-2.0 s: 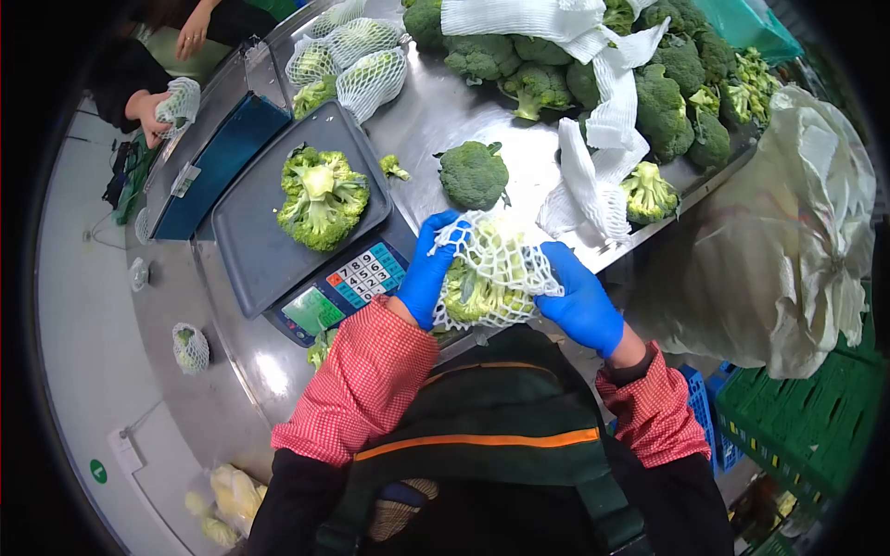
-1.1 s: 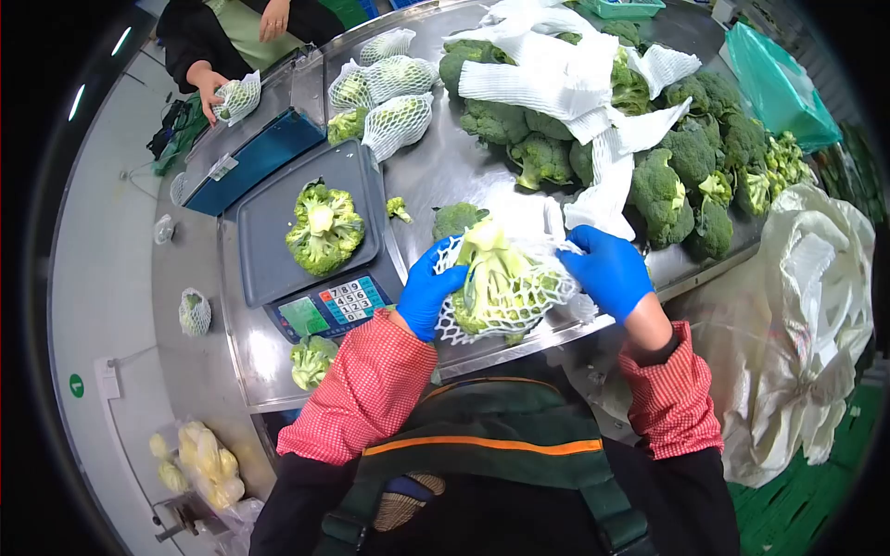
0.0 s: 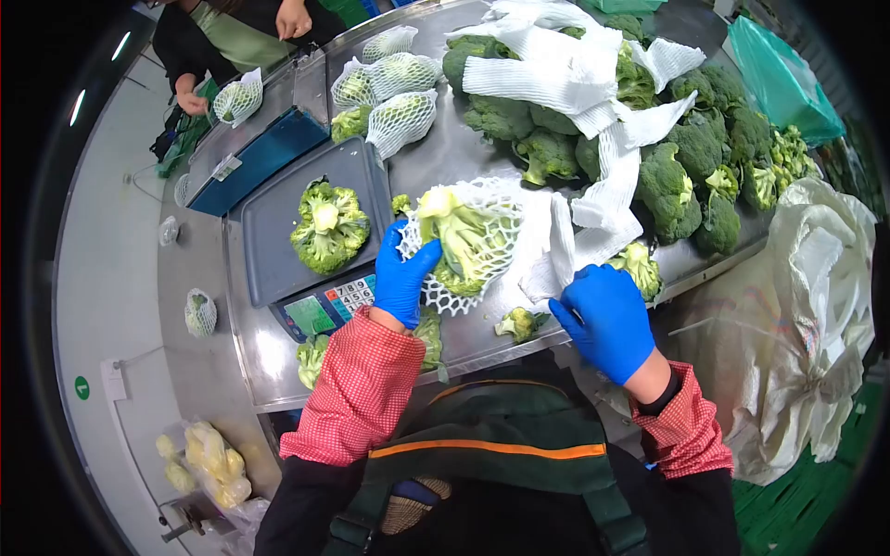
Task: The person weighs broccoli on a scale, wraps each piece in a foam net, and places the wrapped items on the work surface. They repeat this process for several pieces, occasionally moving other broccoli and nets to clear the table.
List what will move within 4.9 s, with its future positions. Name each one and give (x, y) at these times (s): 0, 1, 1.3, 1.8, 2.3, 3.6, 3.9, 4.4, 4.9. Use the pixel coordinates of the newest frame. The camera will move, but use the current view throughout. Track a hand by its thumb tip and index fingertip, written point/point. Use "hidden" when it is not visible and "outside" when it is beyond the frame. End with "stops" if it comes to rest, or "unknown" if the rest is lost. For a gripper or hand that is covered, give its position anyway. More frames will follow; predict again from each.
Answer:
broccoli in white foam net: (462, 243) (526, 268) (529, 277) (526, 275) (533, 284) (511, 297) (518, 292) (516, 277) (534, 262)
small broccoli floret: hidden hidden hidden hidden hidden (622, 341) (643, 329) (663, 325) hidden
left hand: (441, 246)/(426, 221) (511, 291)/(492, 273) (525, 289)/(520, 248) (543, 307)/(555, 252) (538, 316)/(563, 268) (490, 289)/(479, 228) (497, 284)/(493, 224) (483, 269)/(485, 211) (508, 258)/(501, 206)
right hand: (553, 314)/(566, 308) (543, 285)/(554, 277) (537, 295)/(552, 285) (525, 304)/(546, 298) (536, 297)/(545, 300) (631, 290)/(602, 314) (647, 273)/(619, 276) (656, 276)/(640, 298) (595, 257)/(613, 203)

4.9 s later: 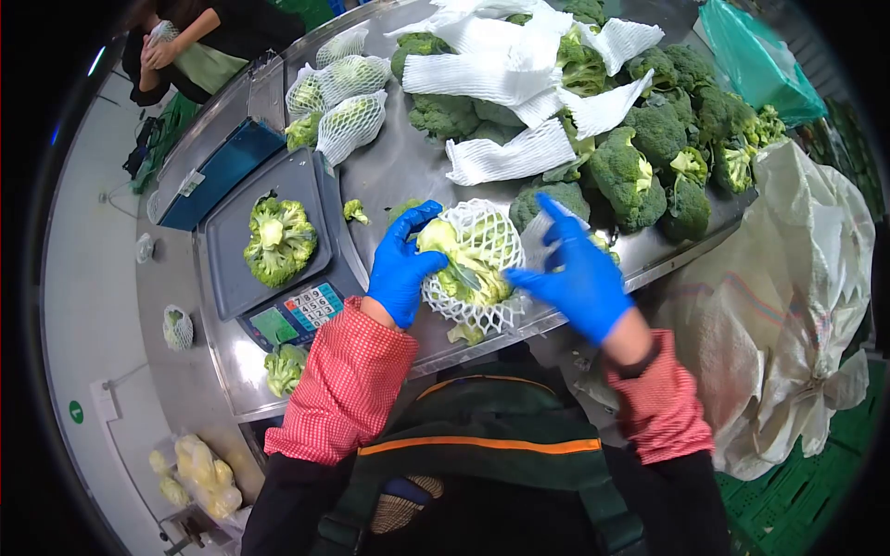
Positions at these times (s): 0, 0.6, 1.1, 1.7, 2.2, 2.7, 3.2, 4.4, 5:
broccoli in white foam net: (473, 264) (426, 312) (180, 295) (224, 270) (224, 270) (230, 257) (247, 265) (316, 287) (296, 302)
light green broccoli head: (280, 240) (280, 240) (271, 239) (394, 299) (398, 312) (406, 318) stops
left hand: (443, 262)/(434, 209) (417, 334)/(402, 289) (176, 325)/(161, 292) (173, 298)/(175, 289) (175, 328)/(176, 317) (214, 258)/(199, 245) (209, 266)/(223, 248) (239, 291)/(256, 273) (269, 344)/(237, 285)
right hand: (529, 258)/(551, 197) (434, 269)/(424, 257) (258, 262)/(246, 234) (379, 319)/(376, 289) (387, 333)/(382, 304) (398, 338)/(392, 307) (292, 297)/(285, 267) (372, 234)/(356, 238) (324, 256)/(325, 262)

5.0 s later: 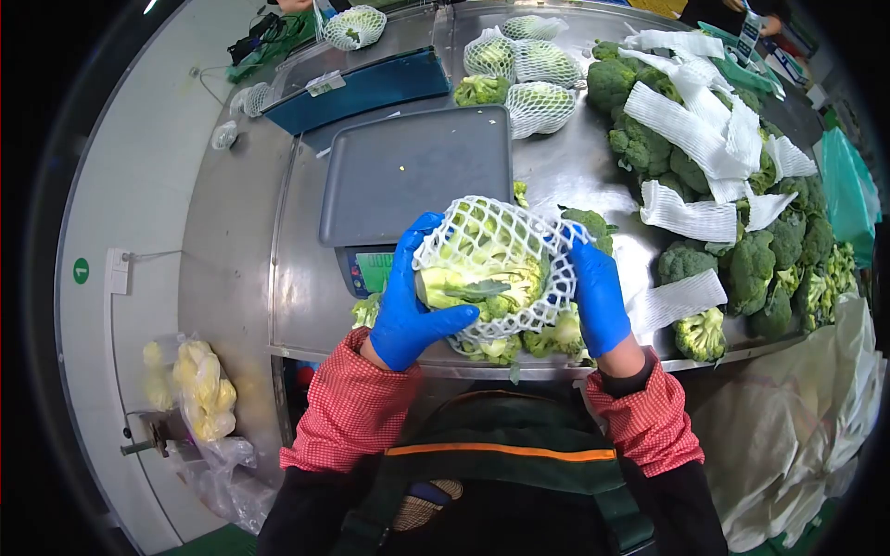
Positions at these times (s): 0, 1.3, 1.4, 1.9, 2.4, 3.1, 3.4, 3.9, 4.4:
broccoli in white foam net: (489, 268) (552, 208) (564, 200) (524, 31) (513, 50) stops
light green broccoli head: (556, 335) (556, 335) (556, 335) (556, 335) (556, 335) (503, 195) (469, 180) (456, 192) (456, 192)
white foam net sleeve: (676, 300) (676, 300) (676, 300) (676, 300) (676, 300) (652, 292) (549, 361) (500, 384) (432, 360)
left hand: (471, 308)/(435, 220) (528, 219)/(515, 165) (539, 204)/(531, 149) (530, 46)/(524, 17) (623, 219)/(624, 196) (500, 200)/(501, 176) (518, 210)/(513, 181) (523, 295)/(538, 293) (456, 284)/(486, 279)
right hand: (567, 239)/(544, 242) (619, 237)/(616, 223) (641, 224)/(632, 217) (589, 277)/(585, 256) (708, 284)/(729, 267) (681, 283)/(676, 279) (644, 286)/(626, 282) (540, 308)/(541, 298) (489, 281)/(502, 280)

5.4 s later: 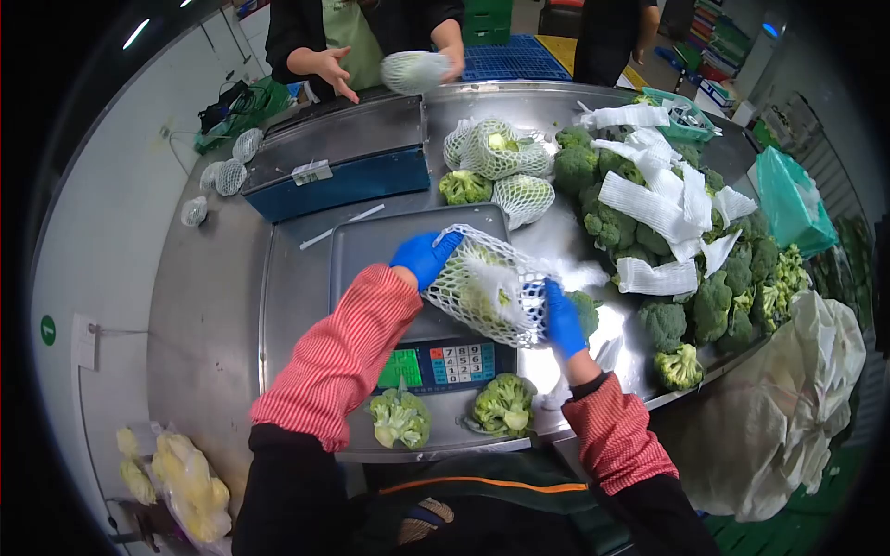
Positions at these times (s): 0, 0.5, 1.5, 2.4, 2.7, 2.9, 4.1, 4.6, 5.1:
light green broccoli head: (484, 285) (469, 425) (458, 159) (461, 112) (471, 135) (507, 165) stops
white foam net sleeve: (489, 285) (468, 422) (458, 159) (461, 112) (477, 137) (507, 165) stops
green broccoli head: (609, 224) (609, 224) (609, 224) (610, 212) (615, 209) (600, 212) (467, 263) stops
white foam net sleeve: (642, 207) (642, 207) (642, 207) (642, 207) (642, 207) (642, 207) (636, 237) (550, 392) (486, 418)
left hand: (456, 241)/(440, 250) (412, 359)/(448, 365) (438, 139)/(435, 146) (477, 124)/(447, 127) (487, 146)/(454, 136) (584, 210)/(564, 191) (572, 351)/(569, 333) (576, 352)/(575, 334) (507, 352)/(530, 332)
right hand: (551, 283)/(534, 295) (519, 384)/(495, 388) (579, 298)/(562, 317) (609, 207)/(610, 204) (612, 210)/(613, 202) (622, 204)/(626, 192) (646, 264)/(655, 268) (569, 322)/(575, 290) (549, 339)/(551, 337)

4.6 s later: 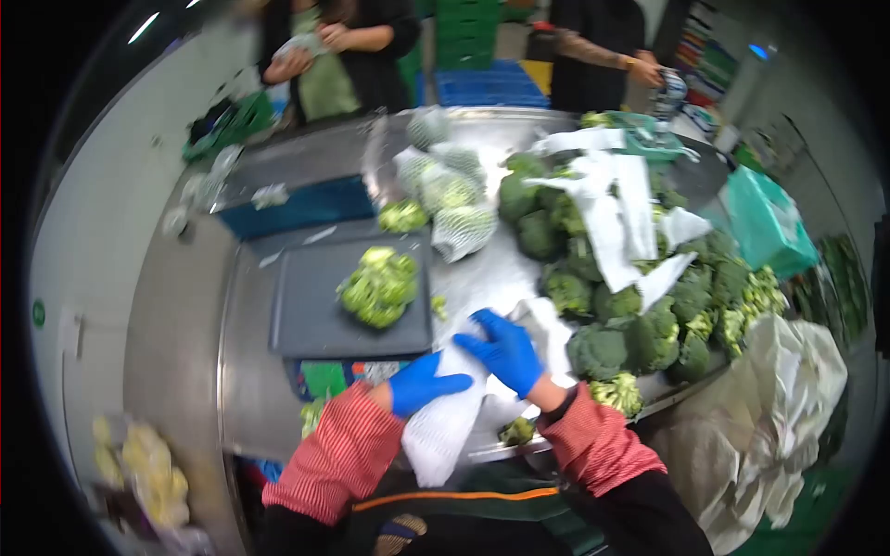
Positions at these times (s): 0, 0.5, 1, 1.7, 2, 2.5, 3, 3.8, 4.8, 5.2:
green broccoli head: (378, 288) (378, 288) (378, 288) (388, 377) (410, 424) (426, 326) (412, 164) (397, 182) stops
white foam net sleeve: (445, 413) (375, 428) (420, 371) (393, 367) (412, 421) (429, 326) (412, 164) (397, 182) stops
green broccoli head: hidden hidden hidden hidden hidden hidden hidden (596, 205) (382, 291) (382, 291)
long white foam net sleeve: (605, 236) (605, 236) (605, 236) (605, 236) (605, 236) (605, 236) (605, 236) (668, 204) (504, 282) (439, 389)
left hand: (464, 375)/(472, 359) (402, 371)/(427, 354) (384, 376)/(400, 369) (365, 338)/(381, 329) (367, 375)/(392, 377) (409, 335)/(401, 290) (408, 159)/(397, 157) (599, 220)/(594, 188) (332, 286)/(322, 272) (427, 357)/(425, 352)
right hand: (457, 346)/(472, 316) (427, 361)/(433, 359) (445, 332)/(428, 326) (445, 307)/(423, 322) (440, 386)/(417, 389) (469, 310)/(438, 324) (534, 296)/(529, 305) (642, 218)/(651, 209) (524, 304)/(521, 298) (469, 420)/(474, 418)

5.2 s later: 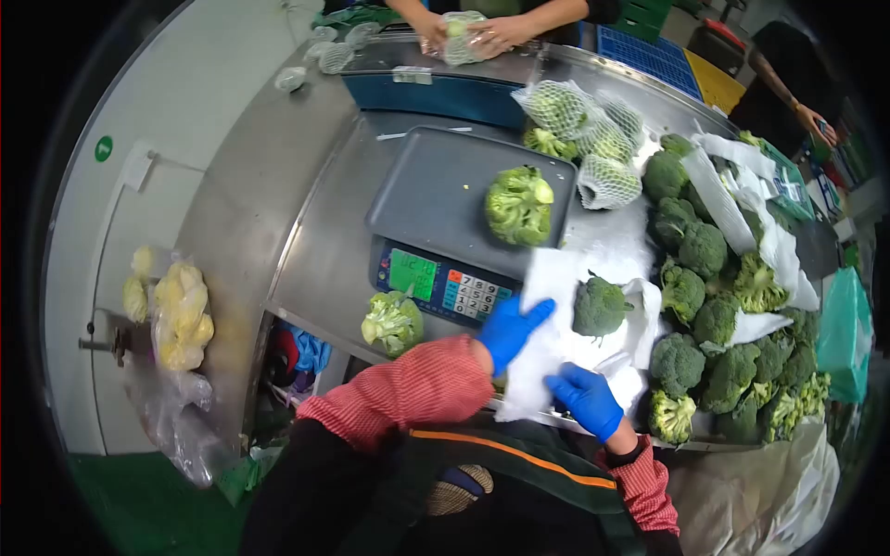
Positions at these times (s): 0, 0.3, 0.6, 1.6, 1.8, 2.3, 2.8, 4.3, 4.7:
green broccoli head: (520, 206) (520, 206) (524, 199) (509, 357) (560, 385) (572, 388) stops
long white foam net sleeve: (540, 334) (489, 210) (490, 216) (455, 344) (523, 365) (537, 393) (521, 236) (520, 365) (501, 370)
dark green broccoli head: (599, 306) (597, 305) (601, 299) (521, 225) (521, 225) (521, 225) (543, 250) (521, 203) (521, 203)
left hand: (549, 297)/(543, 290) (515, 195)/(489, 167) (517, 195)/(497, 173) (489, 351)/(497, 311) (550, 371)/(539, 324) (579, 369)/(567, 332) (532, 241)/(524, 199) (558, 307)/(575, 313) (533, 312)/(547, 316)
right hand: (553, 378)/(555, 377) (598, 330)/(631, 293) (603, 305)/(628, 280) (579, 225)/(566, 248) (599, 314)/(583, 316) (600, 352)/(593, 352) (618, 364)/(639, 356) (575, 305)/(581, 302) (550, 316)/(554, 316)

